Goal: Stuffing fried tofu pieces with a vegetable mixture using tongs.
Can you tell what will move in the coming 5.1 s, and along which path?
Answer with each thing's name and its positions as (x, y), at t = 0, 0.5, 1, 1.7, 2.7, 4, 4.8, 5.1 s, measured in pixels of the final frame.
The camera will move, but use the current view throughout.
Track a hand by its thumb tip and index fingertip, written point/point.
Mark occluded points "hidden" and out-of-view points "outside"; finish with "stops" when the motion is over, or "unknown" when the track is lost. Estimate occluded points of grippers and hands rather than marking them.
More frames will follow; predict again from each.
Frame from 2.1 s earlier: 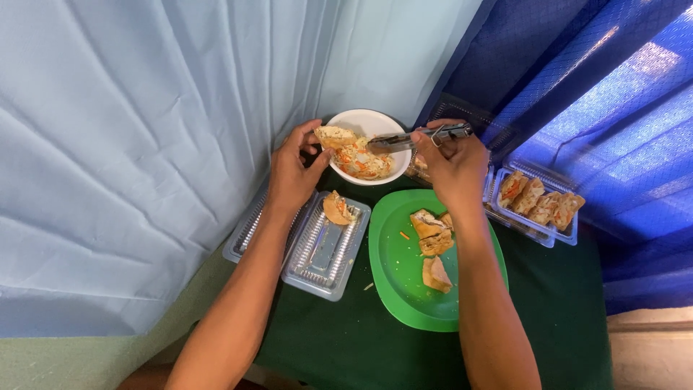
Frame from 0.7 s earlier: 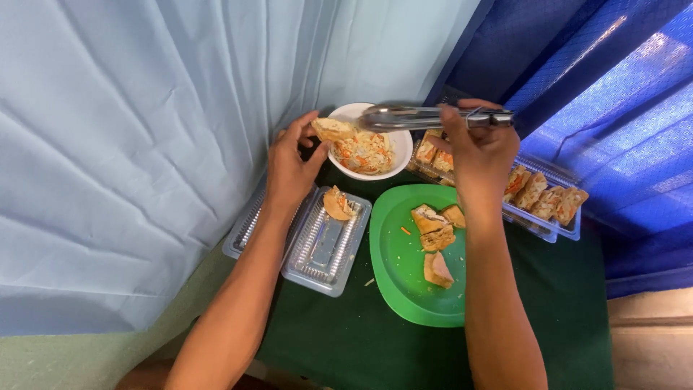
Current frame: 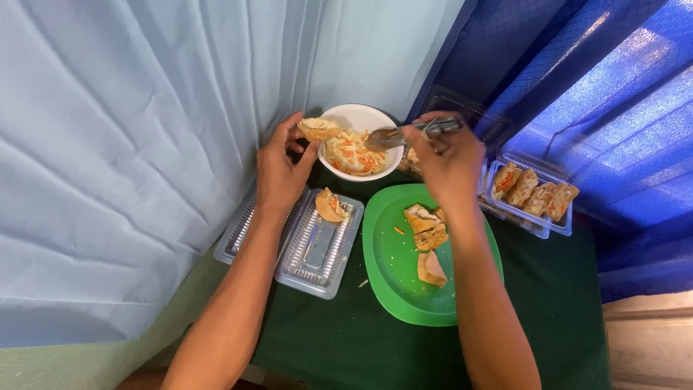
metal tongs: (414, 132) (406, 131) (407, 136) (405, 136) (396, 131) (433, 121) (396, 131) (405, 126)
fried tofu piece: (318, 129) (320, 131) (322, 131) (322, 131) (335, 145) (331, 137) stops
left hand: (318, 144)/(299, 115) (317, 145)/(300, 117) (319, 146)/(302, 116) (319, 146)/(304, 116) (331, 159)/(321, 125) (325, 152)/(312, 123) stops
right hand: (408, 128)/(420, 121) (403, 127)/(414, 119) (398, 137)/(414, 127) (397, 137)/(413, 128) (404, 121)/(416, 116) (446, 113)/(453, 107) (399, 125)/(413, 118) (410, 119)/(425, 111)

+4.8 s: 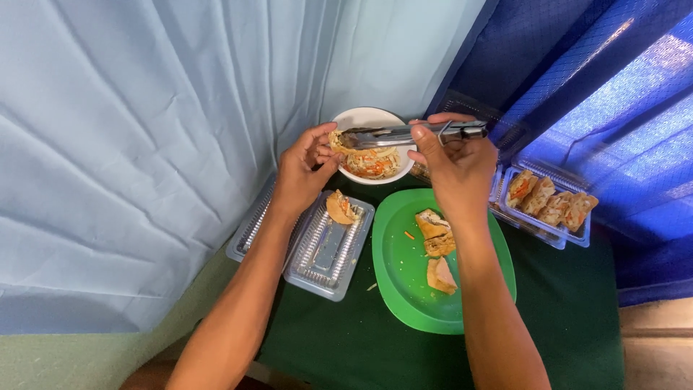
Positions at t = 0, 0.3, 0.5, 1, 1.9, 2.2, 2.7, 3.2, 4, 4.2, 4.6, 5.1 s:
metal tongs: (412, 134) (421, 130) (411, 133) (418, 130) (439, 130) (432, 127) (412, 148) (434, 136) (434, 128) (431, 129) (415, 135) (449, 123)
fried tofu piece: (346, 146) (345, 141) (342, 144) (342, 144) (343, 143) (341, 140) (337, 135) (337, 135) (346, 142) (346, 143) (350, 147) (340, 138)
left hand: (344, 158)/(335, 125) (342, 155)/(332, 122) (343, 155)/(332, 123) (341, 154)/(330, 122) (340, 156)/(330, 127) (340, 154)/(328, 126) (333, 146)/(320, 119) (333, 146)/(322, 119) (343, 155)/(331, 127) (342, 153)/(331, 126) (348, 159)/(336, 129) (335, 149)/(322, 123)
right hand: (415, 128)/(430, 121) (427, 123)/(441, 115) (409, 130)/(427, 120) (440, 117)/(444, 119) (466, 113)/(465, 123) (460, 112)/(457, 118) (400, 148)/(420, 138) (430, 130)/(445, 124) (446, 119)/(458, 110) (449, 120)/(457, 113) (421, 127)/(435, 122) (467, 114)/(477, 108)

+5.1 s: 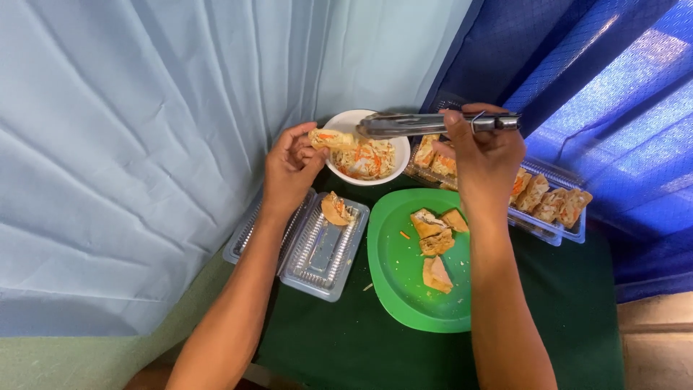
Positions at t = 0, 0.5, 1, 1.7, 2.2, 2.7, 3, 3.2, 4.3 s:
metal tongs: (436, 124) (397, 144) (401, 124) (411, 105) (410, 117) (419, 142) (434, 129) (413, 129) (423, 129)
right hand: (453, 114)/(465, 107) (387, 144)/(405, 133) (395, 113)/(415, 108) (403, 102)/(421, 90) (404, 104)/(431, 107) (416, 133)/(434, 130) (443, 115)/(456, 115) (431, 115)/(441, 114) (439, 114)/(451, 111)

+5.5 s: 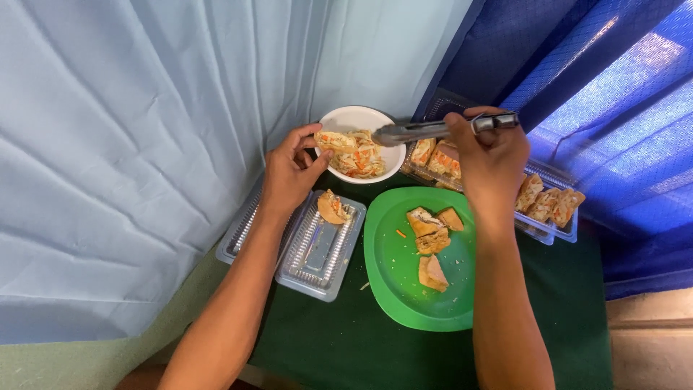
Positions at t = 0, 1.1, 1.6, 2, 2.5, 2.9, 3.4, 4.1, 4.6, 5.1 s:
metal tongs: (444, 128) (406, 137) (419, 132) (413, 131) (433, 140) (434, 139) (422, 130) (409, 140) (421, 137) (418, 133)
left hand: (330, 155)/(319, 127) (333, 154)/(321, 127) (330, 152)/(315, 125) (335, 156)/(321, 128) (322, 149)/(307, 125) (331, 153)/(318, 128) (334, 160)/(324, 135) (331, 157)/(321, 136) (328, 155)/(314, 140) (318, 146)/(326, 138)
right hand: (453, 117)/(465, 114) (430, 119)/(429, 130) (453, 113)/(445, 123) (440, 113)/(435, 125) (436, 131)/(453, 130) (439, 130)/(453, 128) (436, 118)/(450, 113) (436, 123)/(432, 135) (441, 121)/(446, 131) (427, 127)/(445, 121)

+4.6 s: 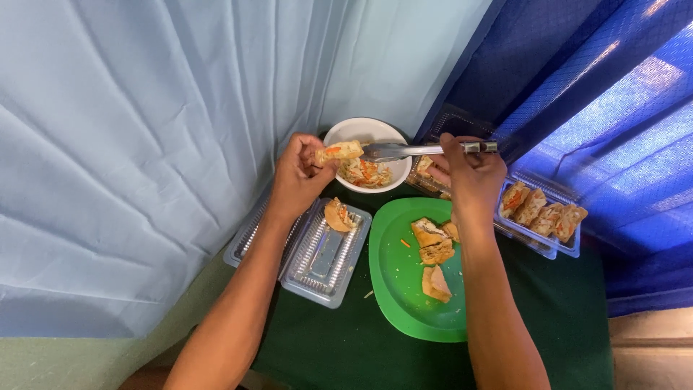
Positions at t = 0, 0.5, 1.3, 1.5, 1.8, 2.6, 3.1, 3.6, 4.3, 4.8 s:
metal tongs: (428, 149) (425, 146) (437, 145) (403, 153) (411, 152) (432, 140) (433, 139) (428, 137) (426, 121) (447, 130)
left hand: (337, 164)/(323, 149) (328, 155)/(335, 148) (340, 158)/(343, 144) (340, 160)/(331, 131) (340, 162)/(328, 136) (336, 161)/(325, 135) (333, 161)/(323, 132) (333, 162)/(323, 132) (340, 165)/(327, 132) (332, 159)/(317, 130)
right hand: (448, 135)/(452, 144) (434, 140)/(452, 135) (435, 141)/(456, 133) (402, 157)/(422, 145) (409, 151)/(430, 143) (439, 127)/(453, 130) (441, 127)/(452, 129) (434, 124)/(448, 128) (445, 106)/(457, 103) (467, 112)/(476, 116)

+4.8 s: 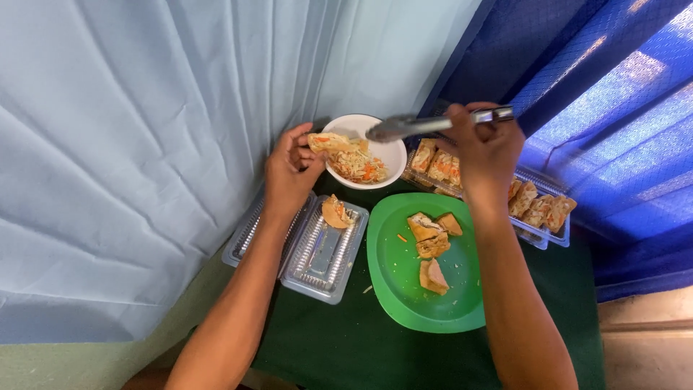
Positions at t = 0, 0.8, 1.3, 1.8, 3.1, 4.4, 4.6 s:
metal tongs: (439, 124) (434, 126) (419, 123) (399, 143) (385, 171) stops
fried tofu piece: (329, 143) (333, 145) (338, 149) (332, 152) (368, 208) (373, 220) (373, 220)
left hand: (326, 155)/(310, 126) (331, 157)/(316, 125) (333, 161)/(318, 128) (333, 160)/(318, 130) (362, 218)/(354, 181) (364, 234)/(368, 199) (364, 236)/(367, 207)
right hand: (458, 105)/(467, 109) (452, 111)/(458, 110) (451, 107)/(451, 111) (428, 125)/(425, 142) (366, 227)/(363, 216) (385, 221)/(385, 198) (386, 215)/(386, 194)

